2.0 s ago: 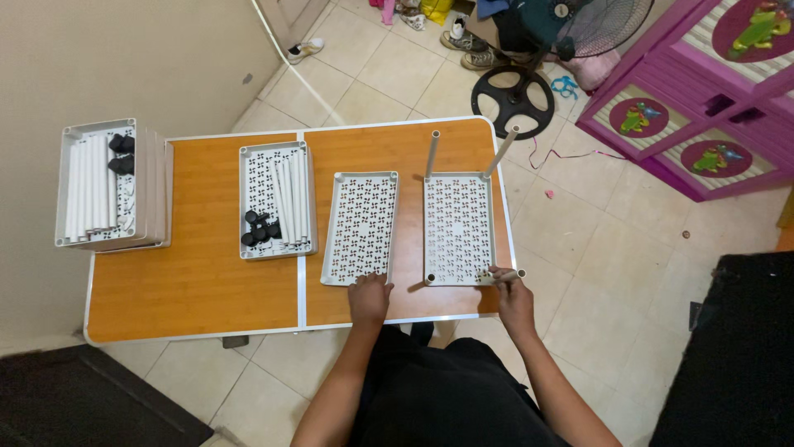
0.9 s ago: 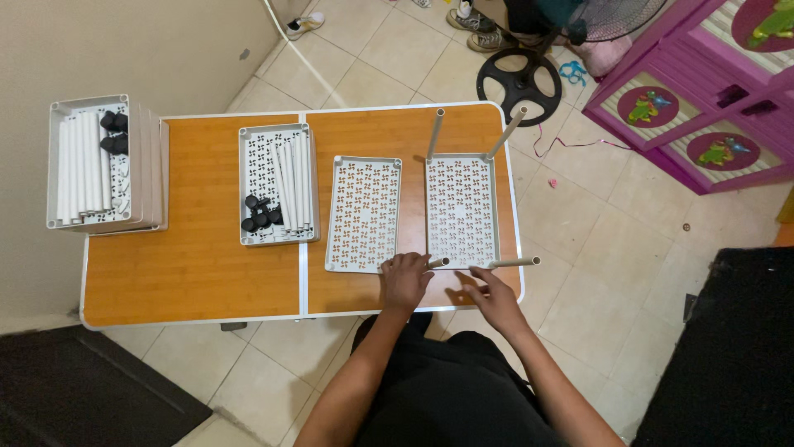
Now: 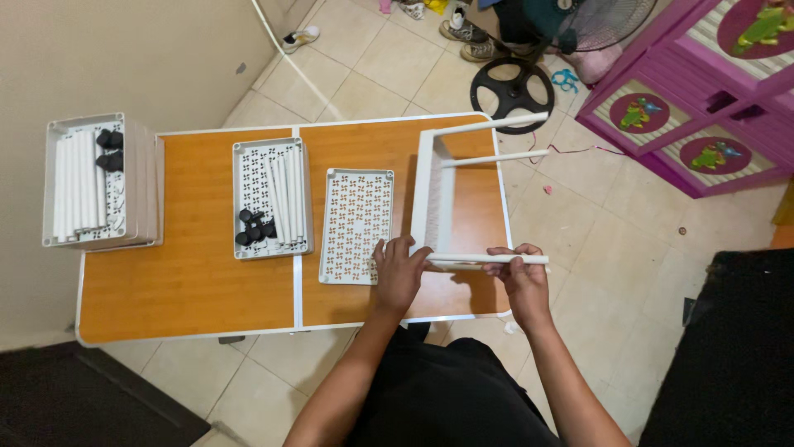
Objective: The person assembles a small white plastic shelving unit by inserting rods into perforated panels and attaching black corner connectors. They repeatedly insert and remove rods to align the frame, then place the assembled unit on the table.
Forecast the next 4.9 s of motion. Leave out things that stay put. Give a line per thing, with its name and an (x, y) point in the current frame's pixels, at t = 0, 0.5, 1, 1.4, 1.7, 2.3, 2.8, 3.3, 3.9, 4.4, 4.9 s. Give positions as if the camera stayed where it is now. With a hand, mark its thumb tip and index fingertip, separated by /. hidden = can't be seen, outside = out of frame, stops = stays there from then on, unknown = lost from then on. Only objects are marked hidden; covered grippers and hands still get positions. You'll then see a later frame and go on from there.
white plastic rod: (486, 258) (484, 263) (477, 260) (486, 261) (488, 264) (485, 264) (492, 270) (494, 278) (369, 258) (290, 237) (274, 208)
white plastic rod: (499, 158) (470, 160) stops
left hand: (427, 263)/(427, 252) (431, 268)/(434, 255) (427, 267)/(425, 246) (427, 268)/(426, 252) (424, 268)/(427, 253) (414, 268)/(426, 254) (420, 269)/(427, 253) (438, 277)/(442, 263) (307, 244)/(312, 232) (275, 225)/(277, 208) (278, 231)/(286, 217)
right hand: (518, 255)/(515, 250) (517, 259)/(521, 248) (488, 262)/(494, 247) (442, 272)/(437, 256) (436, 270)/(437, 262) (432, 271)/(439, 265) (437, 272)/(445, 265) (446, 279)/(443, 266) (421, 289)/(421, 277) (313, 289)/(305, 276) (288, 256)/(276, 245)

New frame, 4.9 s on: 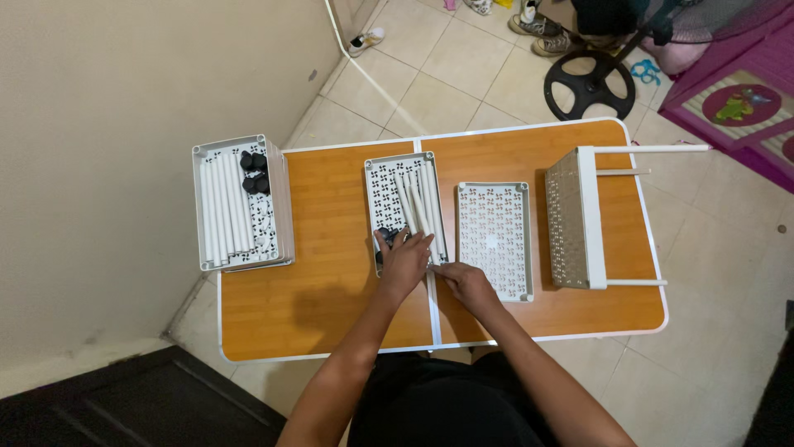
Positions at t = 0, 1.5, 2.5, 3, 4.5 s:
white plastic rod: (650, 149) (650, 149) (647, 147) (635, 154) (657, 186)
left hand: (428, 252)/(431, 237) (428, 241)/(438, 212) (584, 194)/(574, 164) (580, 193)/(569, 161) (606, 182)/(607, 171)
right hand: (444, 278)/(433, 267) (464, 258)/(458, 241) (606, 158)/(602, 142) (580, 158)/(578, 154) (596, 189)/(591, 174)

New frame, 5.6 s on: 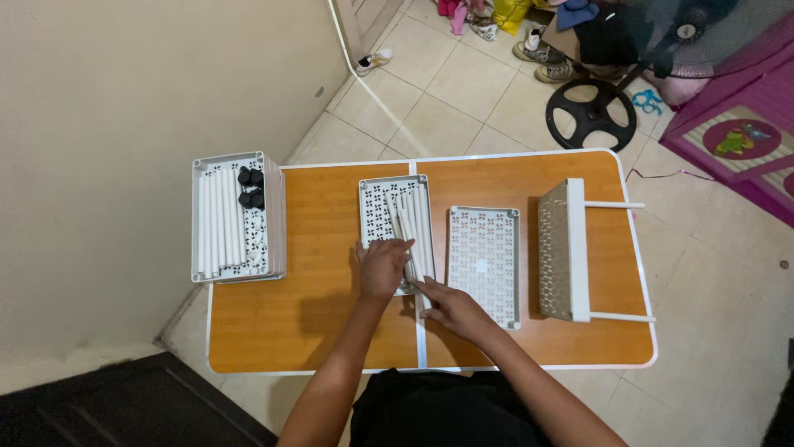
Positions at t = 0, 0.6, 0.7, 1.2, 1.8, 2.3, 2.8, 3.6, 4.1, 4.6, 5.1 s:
white perforated plastic tray: (563, 250) (563, 250) (563, 250) (563, 250) (563, 250) (563, 250) (563, 250) (574, 255) (578, 262) (578, 268) (583, 269)
white plastic rod: (411, 263) (398, 239) (398, 236) (399, 231) (404, 230) hidden hidden hidden hidden hidden hidden
white plastic rod: (614, 205) (614, 205) (614, 205) (614, 205) (614, 205) (614, 205) (614, 205) (617, 257) (608, 321) (621, 322) (629, 339)
white plastic rod: (622, 317) (622, 317) (622, 317) (622, 317) (622, 317) (622, 317) (596, 304) (661, 307) (679, 308) (688, 306) (690, 273)
left hand: (407, 254)/(413, 243) (393, 255)/(402, 242) (392, 256)/(402, 243) (392, 261)/(399, 242) (418, 271)/(426, 249) (507, 303)/(510, 280) (541, 323)/(532, 299) (584, 315)/(569, 274) (578, 311)/(572, 276) (582, 317)/(570, 278) (591, 291)/(588, 255)
right hand: (424, 316)/(413, 280) (402, 288)/(398, 263) (404, 286)/(395, 263) (403, 287)/(398, 267) (446, 290)/(443, 264) (602, 295)/(599, 279) (592, 310)/(585, 300) (656, 317)/(645, 302) (669, 312)/(661, 300) (668, 312)/(677, 305) (672, 277)/(680, 268)

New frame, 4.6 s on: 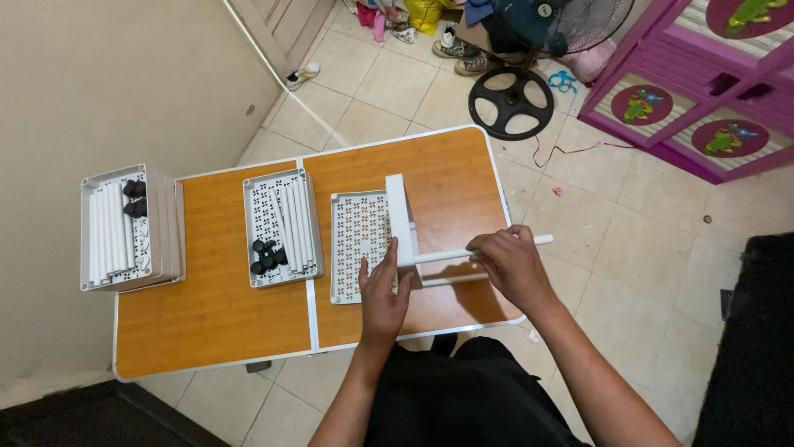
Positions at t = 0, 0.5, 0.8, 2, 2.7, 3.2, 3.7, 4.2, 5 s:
white perforated plastic tray: (401, 228) (406, 230) (405, 222) (412, 224) (407, 230) (408, 230) (408, 232) (403, 231) (385, 241)
white plastic rod: (462, 278) (472, 294) (469, 285) (485, 280) (482, 279) (483, 281) (488, 286) (490, 287) (407, 270)
white plastic rod: (483, 250) (481, 218) (476, 188) (465, 149) (452, 157) (451, 158) (449, 156) (447, 158) (334, 174)
left hand: (412, 276)/(393, 239) (417, 250)/(396, 213) (415, 229)/(395, 191) (426, 266)/(411, 230) (419, 270)/(406, 241) (416, 271)/(405, 241) (420, 268)/(405, 240) (425, 278)/(423, 260) (354, 276)/(351, 268)
right hand: (470, 258)/(474, 250) (472, 225)/(475, 215) (460, 261)/(453, 249) (467, 287)/(451, 278) (455, 291)/(444, 279) (430, 297)/(428, 286) (434, 299)/(437, 292) (440, 297)/(440, 282) (455, 280)/(451, 266)

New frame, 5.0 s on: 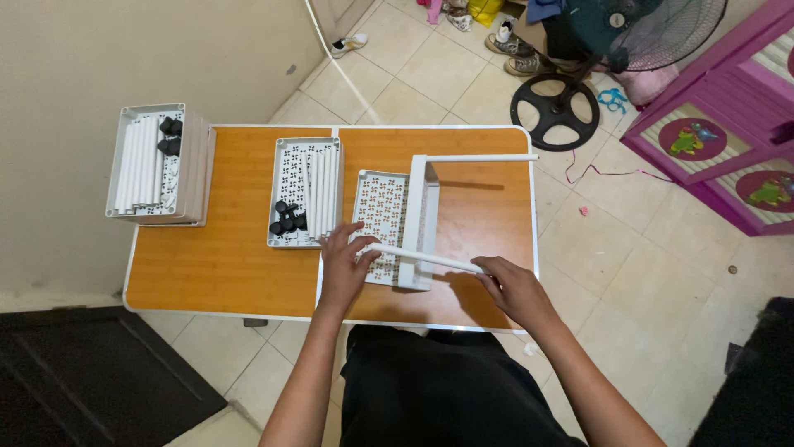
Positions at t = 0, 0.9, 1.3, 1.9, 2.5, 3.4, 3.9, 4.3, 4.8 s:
white perforated plastic tray: (419, 223) (419, 223) (419, 223) (419, 223) (419, 223) (419, 223) (419, 223) (405, 225) (386, 231)
white plastic rod: (428, 258) (424, 265) (399, 259) (335, 230) (317, 192) (322, 183) (326, 178) hidden hidden
white plastic rod: (481, 158) (481, 158) (481, 158) (481, 158) (481, 158) (481, 158) (481, 158) (366, 138) (374, 139)
left hand: (377, 254)/(374, 245) (381, 262)/(382, 253) (357, 248)/(359, 238) (332, 228)/(330, 210) (316, 219)/(327, 202) (316, 225)/(329, 201) (318, 215)/(328, 197) (328, 211)/(338, 191) (347, 206)/(343, 175)
right hand: (479, 277)/(476, 262) (465, 279)/(460, 265) (435, 278)/(435, 269) (355, 277)/(354, 264) (321, 248)/(317, 233) (326, 236)/(318, 223) (340, 192)/(347, 186) (352, 145)/(375, 131) (368, 136)/(373, 138)

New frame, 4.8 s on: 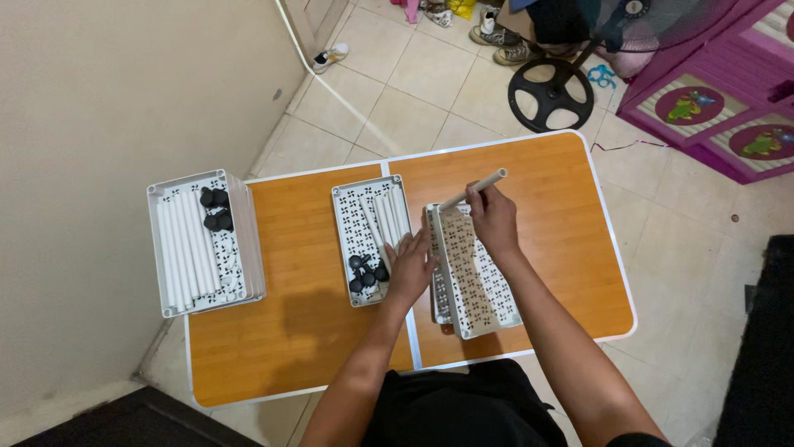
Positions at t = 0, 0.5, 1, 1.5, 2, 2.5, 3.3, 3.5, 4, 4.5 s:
white perforated plastic tray: (466, 269) (491, 285) (535, 299) (569, 307) (579, 315) (580, 311) (575, 292) (572, 282) (561, 271) (549, 264)
white plastic rod: (473, 190) (546, 201) (629, 229) (677, 258) (675, 269) (671, 284) (659, 326) (633, 314) (613, 304) (598, 298)
left hand: (438, 258)/(426, 225) (489, 265)/(459, 217) (563, 270)/(549, 218) (603, 286)/(603, 234) (614, 295)/(622, 243) (605, 296)/(603, 247) (537, 262)/(521, 236) (539, 269)/(515, 239) (554, 336)/(524, 279) (528, 324)/(511, 272)
right hand: (470, 189)/(471, 189) (561, 197)/(546, 198) (624, 244)/(619, 253) (630, 254)/(633, 238) (624, 259)/(622, 247) (618, 263)/(614, 259) (615, 299)/(614, 296) (612, 292)/(607, 292) (590, 278)/(590, 280) (578, 273)/(581, 276)

